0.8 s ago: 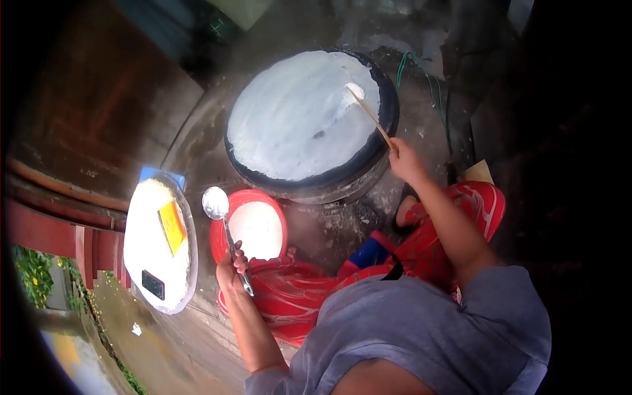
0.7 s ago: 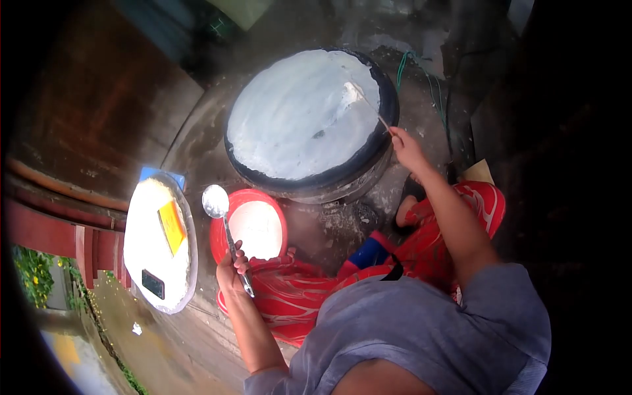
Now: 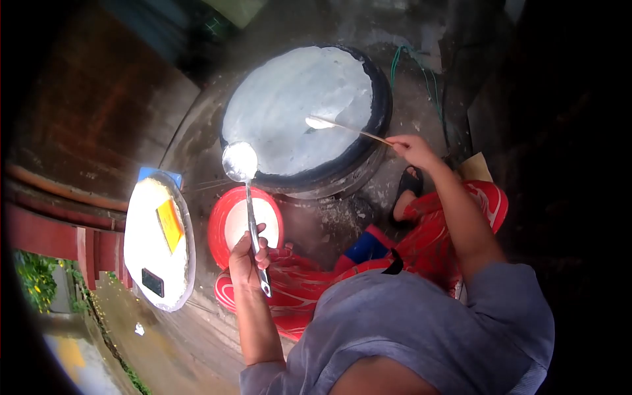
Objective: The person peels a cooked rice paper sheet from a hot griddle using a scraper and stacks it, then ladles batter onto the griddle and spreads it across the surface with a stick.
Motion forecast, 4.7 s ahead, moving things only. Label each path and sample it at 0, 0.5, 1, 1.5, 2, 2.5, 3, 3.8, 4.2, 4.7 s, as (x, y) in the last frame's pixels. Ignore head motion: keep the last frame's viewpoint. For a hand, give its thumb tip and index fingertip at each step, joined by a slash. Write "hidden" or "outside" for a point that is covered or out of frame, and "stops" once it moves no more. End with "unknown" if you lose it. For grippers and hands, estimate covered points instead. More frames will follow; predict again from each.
metal ladle: (250, 209) (278, 187) (286, 187) (230, 190) (230, 249) (246, 243) stops
long wooden spreading stick: (357, 131) (361, 155) (328, 189) (330, 192) (330, 148) (336, 132) (284, 122) (277, 109) (266, 144) (307, 120)
left hand: (244, 232)/(260, 226) (279, 208)/(289, 209) (290, 199)/(299, 203) (222, 222)/(235, 204) (224, 263)/(230, 262) (196, 241)/(200, 236) (223, 187)/(228, 182) (210, 181)/(216, 177) (216, 182)/(222, 177) (219, 185)/(225, 179)
right hand: (395, 144)/(388, 140) (378, 175)/(372, 163) (340, 198)/(331, 185) (338, 201)/(333, 192) (353, 185)/(346, 164) (358, 164)/(355, 140) (302, 134)/(297, 124) (291, 117)/(285, 112) (294, 140)/(287, 139) (325, 132)/(322, 125)

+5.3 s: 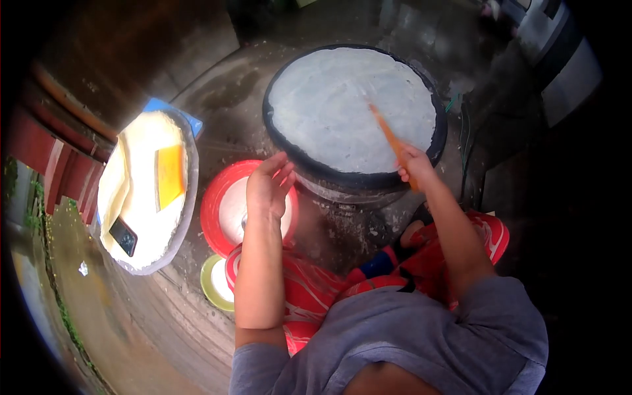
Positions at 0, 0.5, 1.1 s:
long wooden spreading stick: (387, 132) (354, 155) (376, 168)
right hand: (408, 151)/(403, 141) (386, 194)/(380, 175) (408, 199)/(400, 186)

